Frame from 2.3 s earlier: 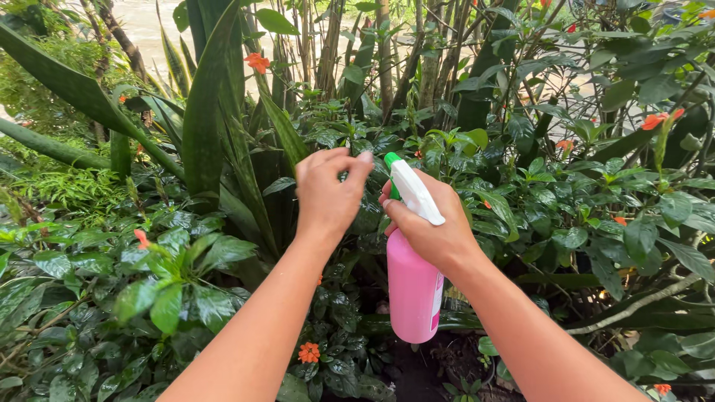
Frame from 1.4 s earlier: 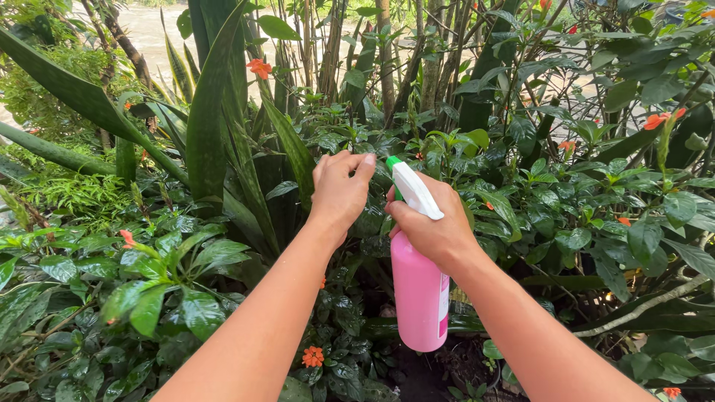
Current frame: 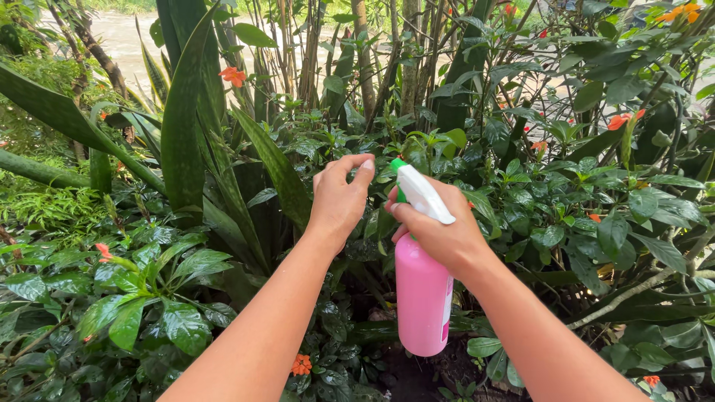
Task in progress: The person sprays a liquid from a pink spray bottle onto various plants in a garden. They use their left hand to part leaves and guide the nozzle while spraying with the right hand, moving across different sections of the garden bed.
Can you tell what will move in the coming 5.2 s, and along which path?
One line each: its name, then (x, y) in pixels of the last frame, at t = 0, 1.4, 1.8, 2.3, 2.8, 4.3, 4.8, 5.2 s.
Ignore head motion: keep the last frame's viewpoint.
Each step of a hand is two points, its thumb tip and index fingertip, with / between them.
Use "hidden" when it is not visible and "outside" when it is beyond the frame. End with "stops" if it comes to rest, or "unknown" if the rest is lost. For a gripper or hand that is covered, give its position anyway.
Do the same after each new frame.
pink spray bottle: (423, 276) (456, 278) (477, 282) (505, 294) (519, 296) (507, 296) (513, 289) (505, 278)
left hand: (370, 167)/(371, 161) (384, 156)/(348, 146) (373, 169)/(337, 153) (378, 181)/(339, 164) (379, 150)/(367, 161) (401, 190)/(381, 144) (388, 185)/(373, 145) (392, 183)/(382, 146)
right hand: (395, 206)/(391, 199) (419, 212)/(417, 208) (440, 218)/(439, 213) (463, 230)/(462, 224) (473, 230)/(472, 227) (457, 236)/(454, 230) (464, 228)/(463, 221) (465, 223)/(462, 213)

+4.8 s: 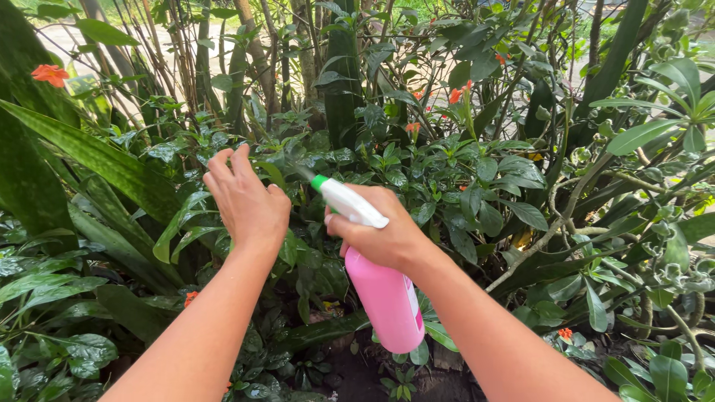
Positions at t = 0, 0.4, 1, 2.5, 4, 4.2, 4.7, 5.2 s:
pink spray bottle: (381, 280) (371, 271) (379, 283) (374, 286) (373, 290) (367, 287) (360, 281) (347, 279)
left hand: (269, 190)/(243, 150) (270, 187)/(250, 150) (268, 193)/(252, 159) (269, 192)/(248, 160) (261, 197)/(242, 169) (257, 199)/(243, 169) (248, 199)/(232, 174) (244, 202)/(233, 169)
right hand: (328, 226)/(329, 219) (327, 221)/(325, 211) (320, 229)/(325, 223) (322, 238)/(326, 232) (316, 239)/(320, 231) (307, 236)/(312, 230) (304, 233)/(306, 227) (292, 234)/(296, 228)

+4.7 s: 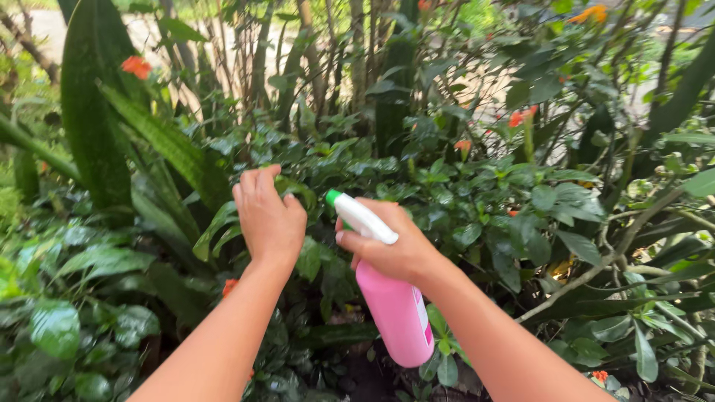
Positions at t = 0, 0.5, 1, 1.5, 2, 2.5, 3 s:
pink spray bottle: (390, 294) (377, 290) (376, 281) (376, 258) (409, 243) (418, 241) (414, 248)
left hand: (287, 197)/(275, 171) (283, 200)/(277, 167) (291, 182)/(296, 160) (285, 178)/(288, 154) (305, 178)/(300, 149) (309, 181)/(301, 155) (312, 187)/(299, 156)
right hand: (341, 239)/(342, 232) (328, 238)/(332, 233) (334, 230)/(337, 226) (335, 207)/(335, 203) (362, 202)/(360, 197) (368, 198)/(369, 194) (362, 208)/(362, 203)

